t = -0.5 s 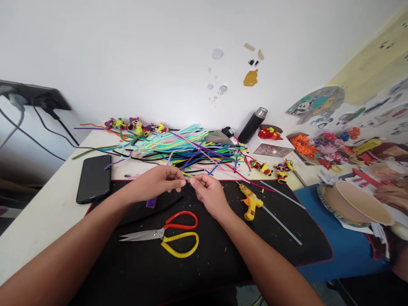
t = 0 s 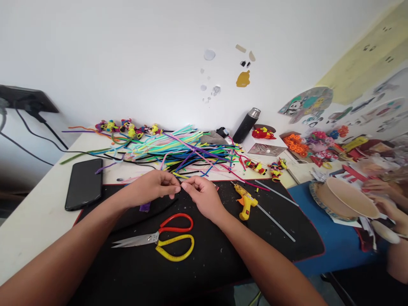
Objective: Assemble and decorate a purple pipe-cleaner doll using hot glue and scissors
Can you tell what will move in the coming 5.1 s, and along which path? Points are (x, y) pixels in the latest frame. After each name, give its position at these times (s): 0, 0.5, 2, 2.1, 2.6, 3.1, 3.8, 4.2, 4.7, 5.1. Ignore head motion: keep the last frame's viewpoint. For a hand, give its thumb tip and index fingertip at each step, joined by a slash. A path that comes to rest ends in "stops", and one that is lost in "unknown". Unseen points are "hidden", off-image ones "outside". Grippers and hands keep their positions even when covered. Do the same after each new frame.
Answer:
yellow hot glue gun: (246, 201) (246, 201) (250, 198) (251, 201) (233, 190) (205, 161) (202, 162) (212, 163) (208, 166) (208, 167)
short black pipe-cleaner piece: (180, 184) (182, 184) hidden hidden hidden hidden (175, 157) (180, 156) stops
left hand: (184, 190)/(178, 195) (183, 191)/(178, 195) (248, 224)/(252, 229) (250, 229)/(255, 234) (228, 225)/(232, 230) unknown
right hand: (182, 184)/(182, 188) (185, 185)/(183, 187) (252, 200)/(254, 217) (252, 202)/(251, 216) (233, 196)/(227, 204) (204, 171)/(196, 173) (200, 160)/(187, 167) (209, 163)/(197, 173) (205, 166)/(195, 181) (205, 166)/(196, 182)

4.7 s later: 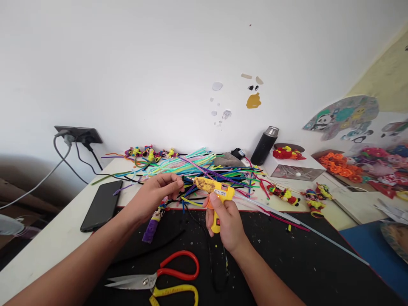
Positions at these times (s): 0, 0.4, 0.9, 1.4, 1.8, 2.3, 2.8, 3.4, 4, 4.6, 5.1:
yellow hot glue gun: (217, 192) (217, 193) (216, 193) (216, 193) (216, 192) (215, 194) (215, 191) (247, 230) (249, 236) stops
short black pipe-cleaner piece: (185, 178) (186, 181) (187, 181) (186, 181) (186, 180) (184, 180) (172, 168) (163, 165) (167, 172) (165, 173) (169, 178)
left hand: (187, 181)/(180, 191) (187, 183)/(182, 192) (187, 184)/(183, 192) (187, 184)/(182, 191) (187, 184)/(182, 191) (186, 182)/(180, 190) (179, 175)/(172, 185) (165, 171)/(162, 180) (167, 178)/(165, 187) (167, 181)/(165, 187) (170, 185)/(168, 191)
right hand: (211, 192)/(202, 209) (211, 192)/(203, 211) (210, 192)/(203, 213) (210, 193)/(204, 214) (211, 193)/(204, 213) (209, 193)/(203, 214) (209, 192)/(201, 208) (241, 222)/(233, 240) (245, 241)/(255, 254) (183, 223)/(184, 222) (182, 222)/(182, 222)

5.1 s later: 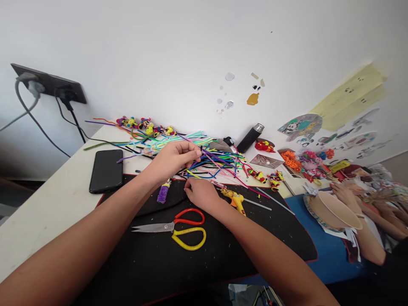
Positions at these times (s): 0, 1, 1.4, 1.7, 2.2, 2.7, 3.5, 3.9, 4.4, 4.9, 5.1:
short black pipe-cleaner piece: (201, 149) (201, 160) (205, 164) (205, 166) (208, 169) stops
short black pipe-cleaner piece: hidden (191, 173) (208, 162) (208, 166) (208, 169) (208, 169) (210, 168) (211, 168) (211, 168) (209, 169) (208, 169)
left hand: (204, 154)/(197, 159) (205, 160)/(198, 164) (209, 164)/(200, 170) (208, 166)/(201, 171) (212, 170)/(204, 174) stops
right hand: (187, 189)/(186, 189) (192, 177)/(193, 179) (210, 161)/(210, 164) (211, 164)/(210, 168) (210, 167)/(209, 171) (210, 167)/(209, 171) (214, 166)/(211, 170) (215, 165)/(210, 169) (216, 165)/(210, 169) (211, 168)/(208, 169) (210, 168)/(208, 169)

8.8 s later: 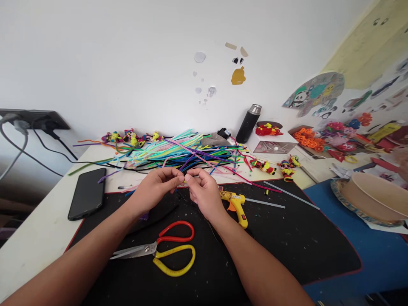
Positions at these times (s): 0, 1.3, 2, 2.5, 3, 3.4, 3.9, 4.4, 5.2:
short black pipe-cleaner piece: (184, 176) (183, 175) (152, 148) (161, 154) (179, 176) (182, 176) stops
left hand: (187, 177)/(182, 183) (185, 174)/(178, 178) (155, 155)/(152, 157) (163, 160)/(160, 163) (177, 173)/(174, 175) (178, 176)/(177, 180) (182, 178)/(180, 180) (183, 180)/(182, 180) (188, 178)/(181, 190)
right hand: (185, 174)/(187, 177) (185, 174)/(187, 178) (212, 160)/(208, 170) (187, 173)/(184, 184) (184, 176)/(183, 183) (187, 174)/(187, 179) stops

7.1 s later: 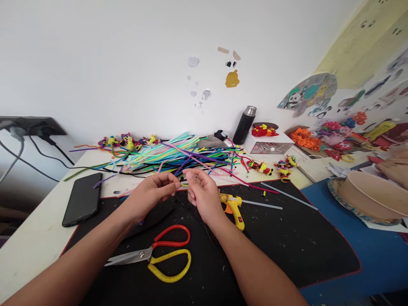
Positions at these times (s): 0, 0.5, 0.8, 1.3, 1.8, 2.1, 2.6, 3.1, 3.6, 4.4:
short black pipe-cleaner piece: (181, 178) (158, 158) (133, 145) (155, 161) (174, 175) (182, 179) (184, 183) (183, 181) (181, 176) (180, 178)
left hand: (184, 184)/(179, 188) (161, 162)/(155, 170) (135, 148)/(130, 158) (56, 131)/(36, 137) (174, 171)/(170, 178) (184, 180)/(179, 186) (187, 183)/(182, 189) (186, 183)/(181, 189) (182, 178)/(177, 186) (182, 179)/(179, 185)
right hand: (187, 171)/(184, 174) (195, 167)/(196, 178) (199, 165)/(199, 179) (213, 160)/(212, 182) (181, 178)/(181, 181) (184, 175)/(184, 179) (185, 175)/(185, 180) (184, 176)/(185, 180) (187, 173)/(185, 179) (182, 177)/(185, 185)

